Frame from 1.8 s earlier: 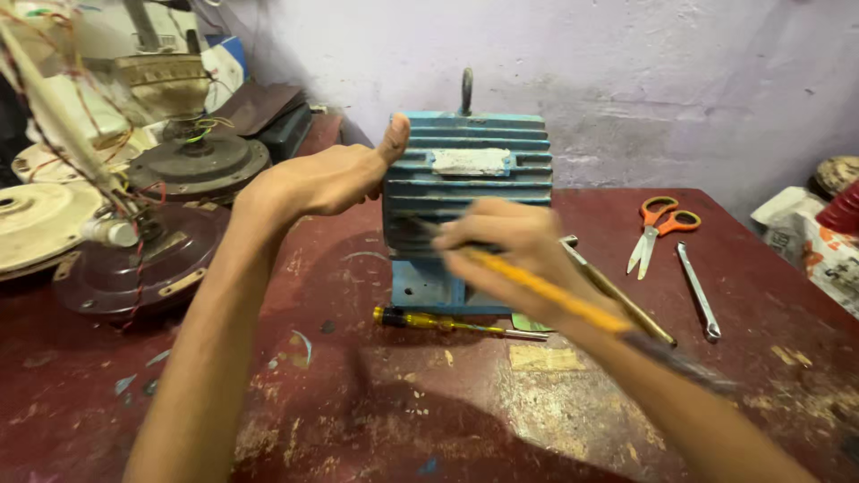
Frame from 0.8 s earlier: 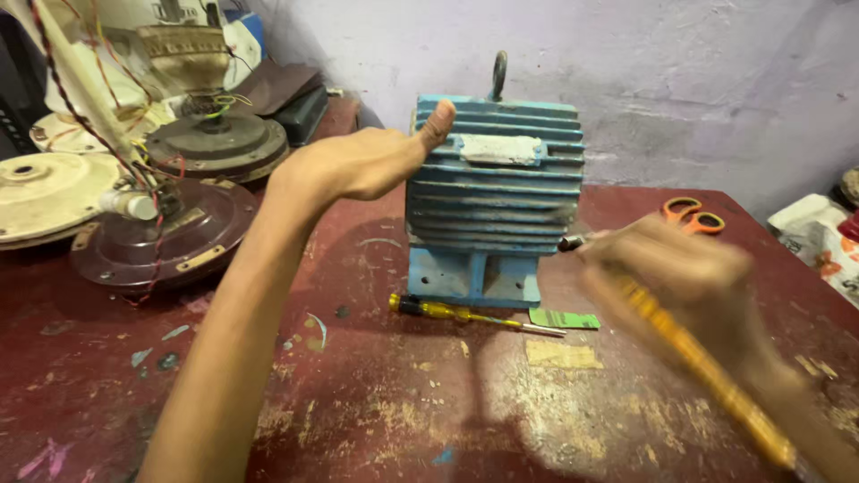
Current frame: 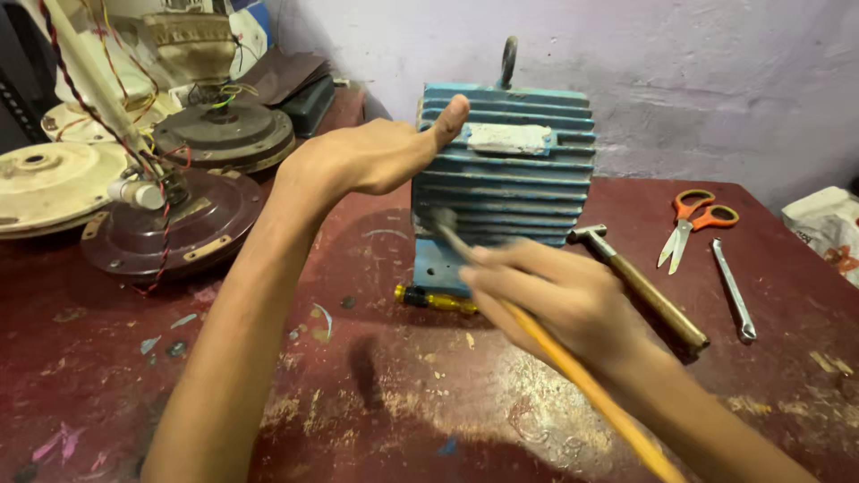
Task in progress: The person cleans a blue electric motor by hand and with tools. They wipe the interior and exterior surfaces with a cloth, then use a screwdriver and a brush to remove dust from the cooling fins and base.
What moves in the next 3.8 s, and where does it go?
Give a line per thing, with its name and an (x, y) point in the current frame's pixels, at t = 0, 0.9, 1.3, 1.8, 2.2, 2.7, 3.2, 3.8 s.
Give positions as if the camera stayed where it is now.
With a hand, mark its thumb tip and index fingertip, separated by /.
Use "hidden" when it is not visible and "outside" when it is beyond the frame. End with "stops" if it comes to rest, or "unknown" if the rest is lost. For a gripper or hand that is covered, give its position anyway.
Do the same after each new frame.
long orange-handled paintbrush: (570, 369) (604, 340) (675, 373) (736, 303) (547, 349) (557, 345) (646, 372) (653, 396)
left hand: (463, 108)/(424, 141) (460, 111)/(419, 149) (461, 111)/(416, 150) (469, 115)/(426, 140) (465, 116)/(416, 138) (432, 179)/(430, 161) (418, 221)/(422, 192) (422, 226)/(422, 198)
right hand: (472, 289)/(472, 277) (492, 260)/(494, 249) (558, 288)/(558, 271) (664, 250)/(669, 242) (460, 275)/(460, 262) (471, 265)/(467, 252) (521, 292)/(520, 279) (517, 298)/(520, 288)

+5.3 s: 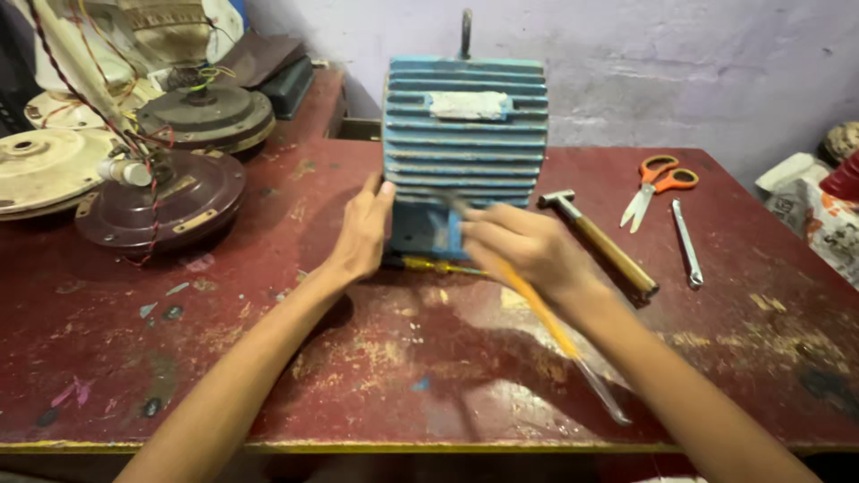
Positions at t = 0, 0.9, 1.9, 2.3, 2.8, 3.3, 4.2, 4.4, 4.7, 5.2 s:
long orange-handled paintbrush: (537, 306) (609, 322) (510, 297) (560, 308) (628, 292) (693, 223) (580, 125) (657, 132) (616, 94) (696, 69)
right hand: (475, 242)/(473, 230) (529, 232)/(532, 225) (443, 233)/(439, 225) (475, 229)/(471, 217) (530, 199)/(535, 189) (572, 164)/(580, 165) (445, 134)/(446, 124) (522, 127)/(533, 129) (487, 110)/(489, 95) (587, 91)/(592, 75)

